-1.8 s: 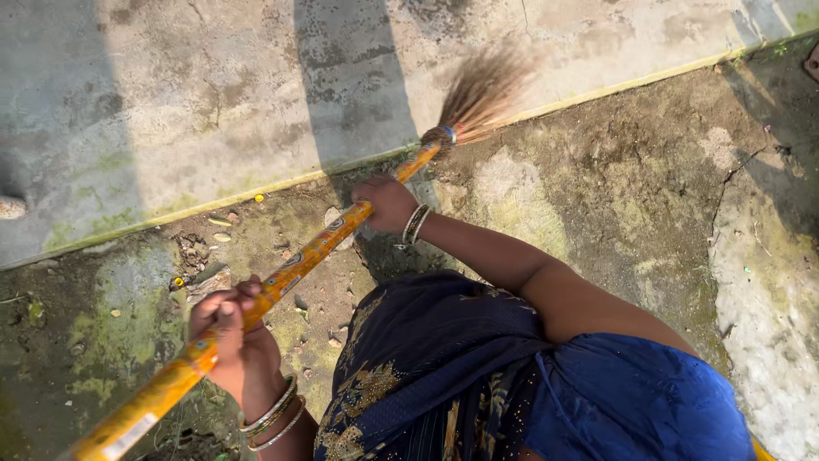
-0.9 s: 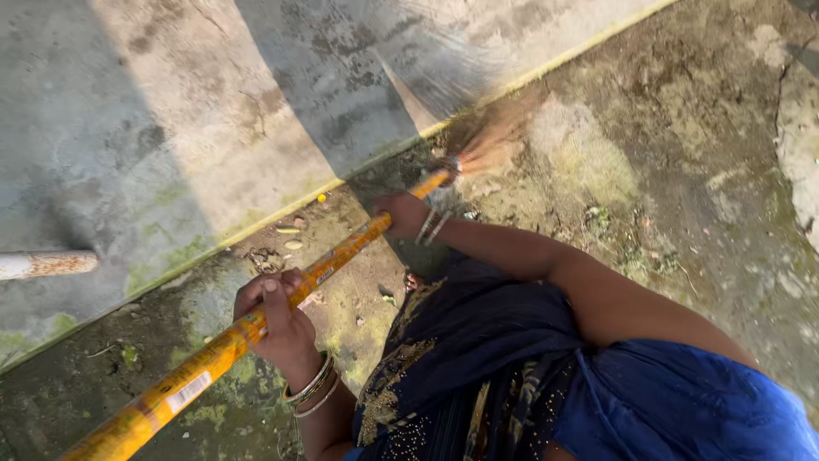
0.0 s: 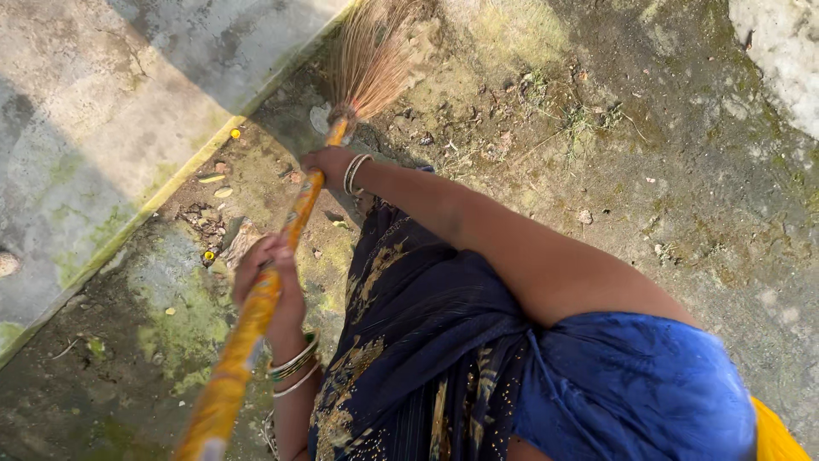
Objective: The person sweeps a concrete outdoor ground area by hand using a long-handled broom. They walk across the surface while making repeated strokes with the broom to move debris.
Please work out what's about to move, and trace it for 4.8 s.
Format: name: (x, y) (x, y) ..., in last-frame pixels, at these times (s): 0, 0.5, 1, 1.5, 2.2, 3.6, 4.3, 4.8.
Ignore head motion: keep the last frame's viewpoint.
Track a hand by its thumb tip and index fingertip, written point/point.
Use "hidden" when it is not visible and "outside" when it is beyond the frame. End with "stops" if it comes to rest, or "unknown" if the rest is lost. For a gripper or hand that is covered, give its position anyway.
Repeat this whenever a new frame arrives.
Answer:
long yellow-handled straw broom: (302, 211) (281, 288) (242, 323) (95, 378) (112, 332) (181, 117) (194, 154) (212, 135)
left hand: (285, 249)/(277, 246) (101, 432)/(115, 426) (80, 372)/(75, 379) outside outside (74, 153)/(67, 143) (94, 147)/(92, 143) (96, 141)/(95, 137)
right hand: (316, 188)/(312, 172) (324, 259)/(317, 243) (300, 301)/(299, 289) (147, 319)/(138, 309) (184, 278)/(172, 264) (238, 100)/(233, 87) (252, 151)/(245, 142) (263, 138)/(261, 119)

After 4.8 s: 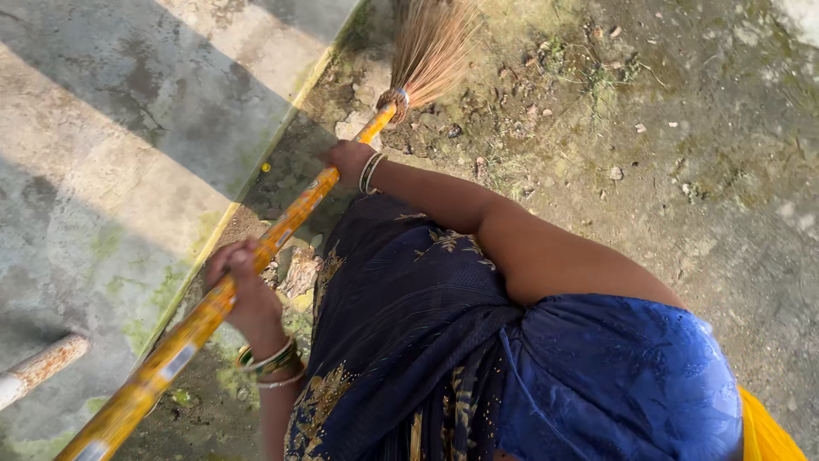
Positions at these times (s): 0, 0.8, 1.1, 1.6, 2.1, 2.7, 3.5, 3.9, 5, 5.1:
long yellow-handled straw broom: (307, 201) (322, 227) (333, 286) (237, 438) outside outside outside outside outside outside
left hand: (241, 250)/(240, 247) (264, 260)/(261, 260) (245, 333)/(239, 325) outside outside outside outside outside outside outside
right hand: (332, 182)/(326, 163) (348, 211)/(338, 197) (381, 253)/(380, 245) (264, 371)/(242, 363) (315, 459)/(299, 453) outside/(393, 446) outside outside outside/(225, 460) (255, 456)/(246, 449)

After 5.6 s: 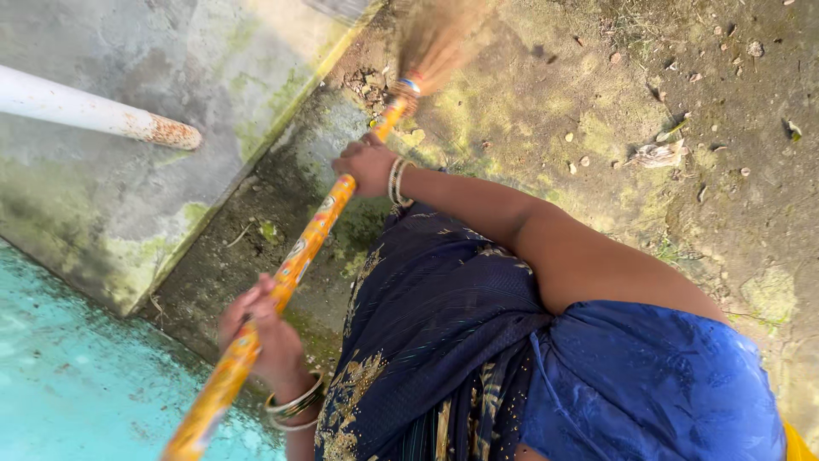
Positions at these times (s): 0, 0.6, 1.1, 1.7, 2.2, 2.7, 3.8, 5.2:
long yellow-handled straw broom: (322, 220) (304, 204) (346, 112) (390, 99) (360, 61) (326, 140) (310, 144) (417, 35)
left hand: (263, 302)/(255, 293) (224, 254)/(208, 242) (304, 91)/(295, 88) (366, 84)/(351, 74) (282, 116)/(272, 84) (197, 127)/(200, 131) (196, 160)/(197, 158) outside
right hand: (352, 192)/(345, 174) (353, 179)/(344, 164) (384, 111)/(380, 101) (421, 102)/(407, 97) (384, 81)/(378, 59) (371, 151)/(368, 138) (367, 142)/(372, 124) (432, 72)/(428, 56)

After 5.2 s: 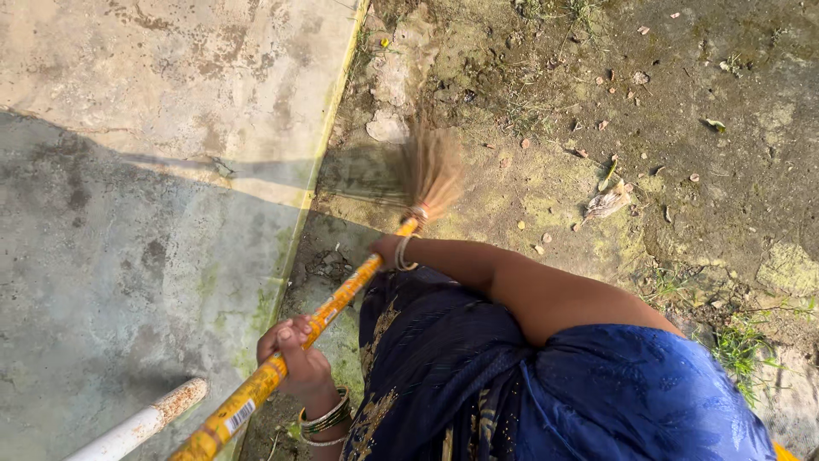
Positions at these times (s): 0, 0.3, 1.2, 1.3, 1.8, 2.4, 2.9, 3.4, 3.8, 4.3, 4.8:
long yellow-handled straw broom: (348, 291) (367, 255) (299, 143) (288, 125) (354, 137) (376, 96) (437, 25) (440, 50) outside outside outside
left hand: (286, 336)/(285, 329) (261, 291)/(265, 287) (114, 199)/(136, 191) (106, 201)/(124, 195) (259, 108)/(260, 95) (319, 46)/(321, 44) outside outside outside outside outside
right hand: (377, 274)/(368, 260) (425, 239)/(420, 227) (347, 155)/(340, 140) (331, 129)/(325, 113) (391, 166)/(381, 155) (403, 126)/(394, 115) (476, 54)/(475, 45) (462, 104)/(458, 100) outside outside outside

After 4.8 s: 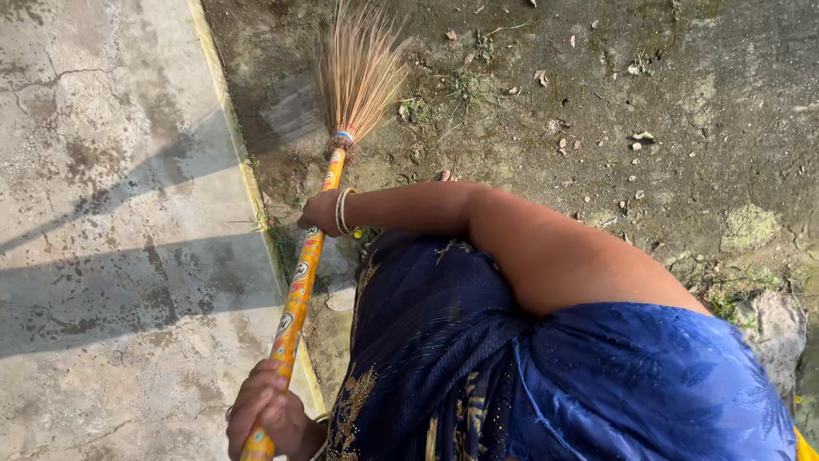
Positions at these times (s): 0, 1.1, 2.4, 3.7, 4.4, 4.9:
long yellow-handled straw broom: (306, 266) (344, 161) outside (467, 255) (461, 278) (526, 190)
left hand: (262, 414)/(260, 399) (288, 227)/(283, 215) (400, 62)/(376, 64) (486, 263)/(474, 263) (441, 297)/(418, 302) (544, 214)/(515, 210)
right hand: (328, 233)/(312, 229) (374, 144)/(360, 137) outside (460, 268)/(467, 260) (553, 60)/(518, 109) (509, 143)/(505, 135)

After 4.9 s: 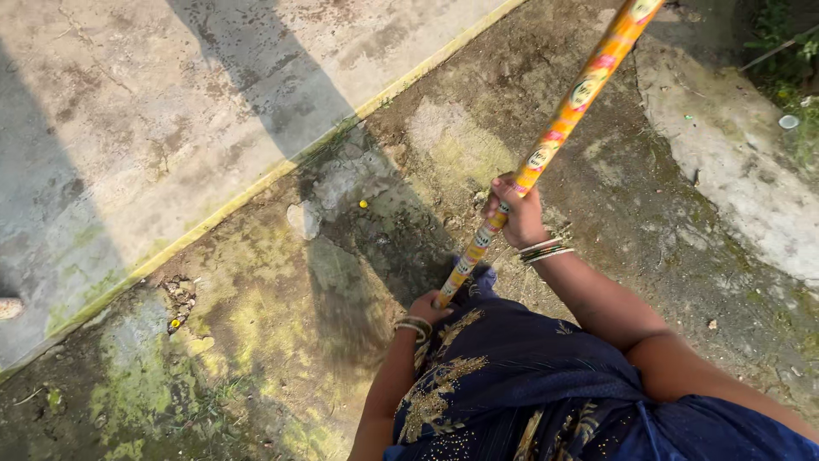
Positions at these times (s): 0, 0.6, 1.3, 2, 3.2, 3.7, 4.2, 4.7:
long yellow-handled straw broom: (470, 259) (609, 246) (568, 385) (677, 431) outside outside outside outside
left hand: (458, 310)/(448, 289) (531, 259)/(529, 243) (526, 444)/(516, 422) (590, 382)/(587, 374) (753, 399)/(749, 381) (745, 414)/(740, 380) (713, 296)/(713, 291) (743, 300)/(750, 275)
right hand: (495, 184)/(500, 182) outside (633, 306)/(633, 325) outside outside outside outside outside

